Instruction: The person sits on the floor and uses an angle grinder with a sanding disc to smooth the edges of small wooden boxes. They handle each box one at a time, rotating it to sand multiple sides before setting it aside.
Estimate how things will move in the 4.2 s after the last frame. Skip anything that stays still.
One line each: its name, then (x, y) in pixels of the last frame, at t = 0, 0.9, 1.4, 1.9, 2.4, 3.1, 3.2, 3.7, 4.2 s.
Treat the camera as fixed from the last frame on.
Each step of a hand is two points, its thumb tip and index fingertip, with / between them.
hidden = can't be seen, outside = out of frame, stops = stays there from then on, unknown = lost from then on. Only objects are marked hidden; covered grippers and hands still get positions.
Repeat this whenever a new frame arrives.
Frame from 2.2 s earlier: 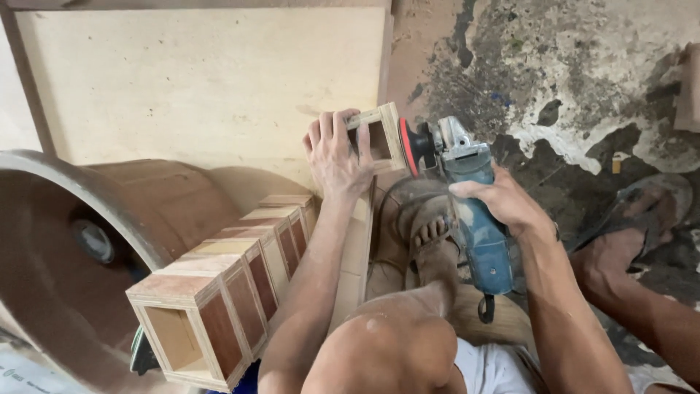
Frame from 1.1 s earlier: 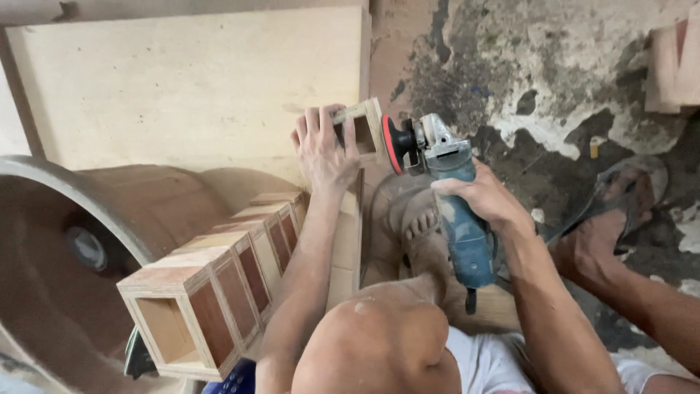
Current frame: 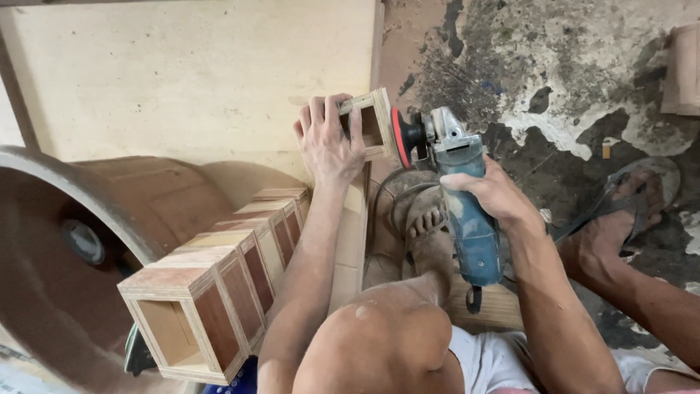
blue angle grinder with red sanding disc: (465, 195) (464, 166) (517, 208) (501, 209) (469, 202) (463, 205) (462, 202) (461, 199) (453, 158)
small open plywood box: (362, 127) (362, 128) (345, 131) (336, 123) (360, 126) (357, 126) (356, 124) (357, 127) (359, 130)
left hand: (358, 111)/(347, 101) (359, 113)/(348, 101) (394, 124)/(347, 94) (326, 109)/(301, 100) (338, 120)/(324, 82) (342, 122)/(322, 96) (339, 122)/(321, 95) (340, 118)/(320, 102) (341, 124)/(323, 97)
right hand: (436, 176)/(443, 168) (437, 149)/(444, 146) (486, 191)/(506, 179) (471, 195)/(492, 179) (441, 186)/(449, 172) (430, 191)/(439, 177) (436, 190)/(446, 176) (429, 180)/(438, 167) (426, 144)/(437, 133)

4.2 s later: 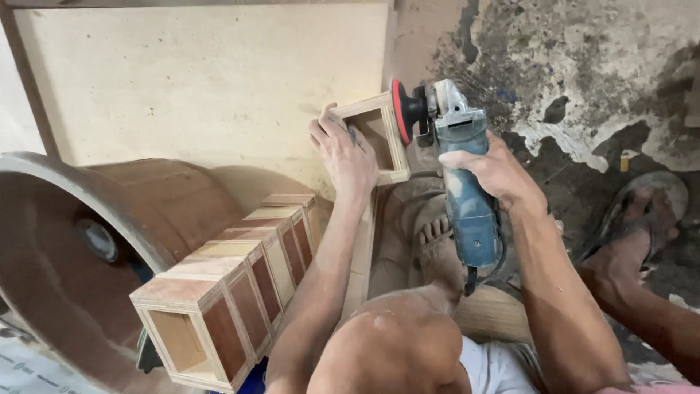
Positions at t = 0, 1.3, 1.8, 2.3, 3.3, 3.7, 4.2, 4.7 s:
blue angle grinder with red sanding disc: (466, 173) (478, 229) (475, 223) (469, 186) (549, 223) (545, 232) (530, 226) (488, 214)
small open plywood box: (370, 140) (366, 134) (366, 134) (370, 137) (357, 174) (353, 141) (366, 135) (377, 143)
left hand: (352, 134)/(334, 107) (351, 131)/(330, 108) (350, 130)/(330, 112) (353, 131)/(333, 106) (350, 161)/(349, 129) (366, 123)/(322, 78) (381, 171)/(366, 100) (375, 129)/(363, 118)
right hand: (438, 158)/(450, 146) (452, 207)/(459, 191) (441, 205)/(449, 180) (444, 171)/(453, 161) (526, 204)/(535, 188) (522, 214)/(533, 198) (509, 205)/(525, 178) (455, 203)/(469, 185)

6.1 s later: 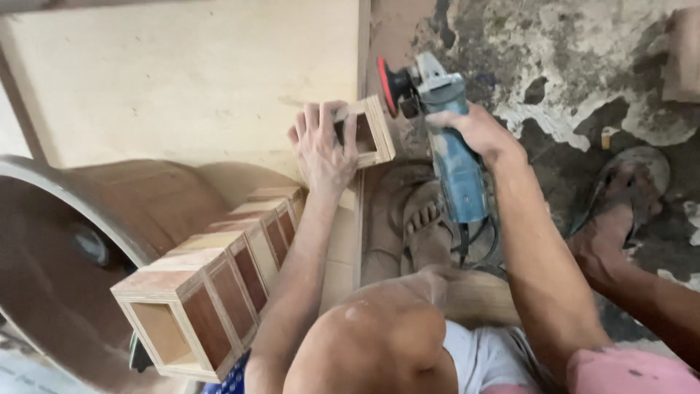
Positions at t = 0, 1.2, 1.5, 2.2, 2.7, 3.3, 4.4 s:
blue angle grinder with red sanding disc: (451, 140) (464, 201) (453, 157) (513, 217) (490, 218) (508, 214) (476, 204)
small open plywood box: (359, 134) (356, 134) (359, 135) (513, 96) hidden hidden hidden
small open plywood box: (170, 325) (170, 325) (170, 325) hidden hidden (172, 298) (356, 131)
left hand: (355, 118)/(343, 108) (354, 118)/(340, 110) (357, 118)/(343, 110) (508, 170)/(514, 23) unknown
right hand: (423, 115)/(429, 110) (437, 188)/(445, 175) (419, 144)/(428, 130) (514, 200)/(527, 190) (478, 203)/(498, 185) (498, 189)/(506, 185) (447, 189)/(456, 175)

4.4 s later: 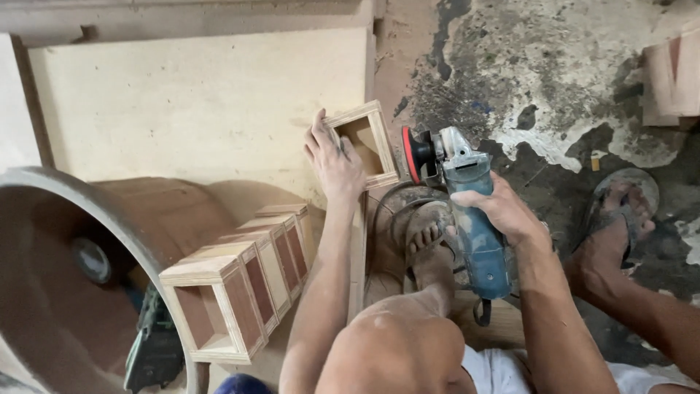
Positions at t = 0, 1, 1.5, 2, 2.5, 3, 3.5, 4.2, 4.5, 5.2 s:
blue angle grinder with red sanding disc: (476, 211) (463, 189) (466, 213) (455, 177) (456, 175) (469, 216) (489, 216) (466, 216) (461, 212) (455, 200)
left hand: (345, 145)/(323, 112) (347, 135)/(327, 115) (349, 140)/(329, 120) (348, 139)/(329, 116) (347, 140)/(329, 125) (341, 135)/(321, 126) (350, 138)/(361, 104) (348, 136)/(342, 131) stops
right hand: (448, 196)/(456, 185) (435, 167)/(446, 148) (438, 199)/(444, 183) (421, 165)/(430, 152) (429, 153)/(435, 147) (435, 201)/(444, 185) (458, 194)/(470, 182) (431, 203)/(444, 190) (429, 199)/(441, 187) (426, 186)/(434, 178)

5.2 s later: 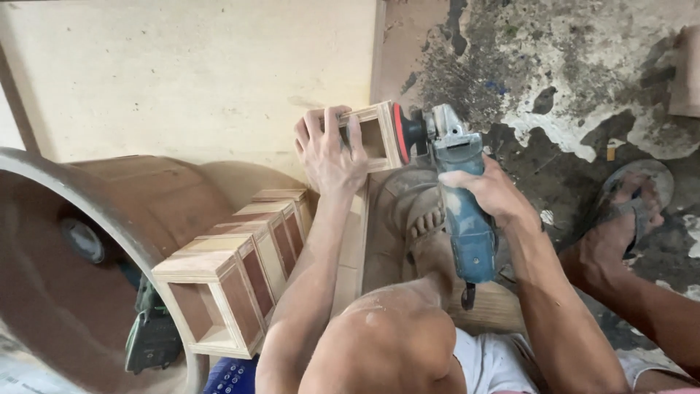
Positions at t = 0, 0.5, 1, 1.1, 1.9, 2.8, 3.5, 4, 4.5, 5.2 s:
blue angle grinder with red sanding disc: (464, 193) (466, 173) (470, 209) (469, 206) (453, 147) (503, 226) (467, 212) (464, 209) (454, 158) (501, 221)
small open plywood box: (367, 138) (367, 137) (365, 140) (365, 138) (364, 138) (352, 146) (358, 135) stops
left hand: (353, 119)/(346, 113) (355, 120)/(348, 114) (353, 123)/(344, 117) (354, 122)/(345, 118) (353, 121)/(344, 115) (371, 142)/(333, 111) (345, 142)/(337, 101) (343, 142)/(334, 100) (343, 137)/(337, 96) (404, 132)/(331, 97)
right hand: (435, 178)/(443, 167) (439, 158)/(447, 151) (443, 189)/(449, 172) (442, 192)/(449, 177) (427, 131)/(435, 118) (471, 211)/(491, 183) (440, 199)/(448, 178) (438, 196)/(445, 178) (419, 144)/(428, 132) (473, 201)/(493, 187)

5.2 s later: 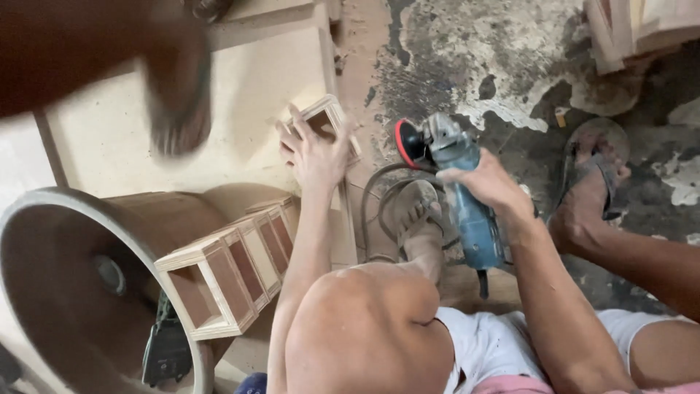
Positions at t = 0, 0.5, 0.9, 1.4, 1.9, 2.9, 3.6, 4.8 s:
blue angle grinder with red sanding disc: (465, 190) (464, 194) (439, 180) (420, 153) (434, 175) (458, 177) (430, 189) (413, 163)
small open plywood box: (322, 134) (311, 131) (333, 147) (337, 151) (337, 148) (319, 147) stops
left hand: (355, 122)/(293, 107) (349, 116)/(308, 107) (318, 141)/(292, 131) (323, 152)/(303, 129) (322, 151)/(300, 130) (309, 143)/(319, 106) (317, 140)/(308, 136) (312, 137)/(305, 135)
right hand: (433, 175)/(454, 163) (428, 179)/(449, 165) (407, 168)/(421, 157) (391, 149)/(402, 137) (394, 170)/(408, 158) (433, 166)/(450, 159) (398, 177)/(411, 162) (377, 156)/(393, 148)

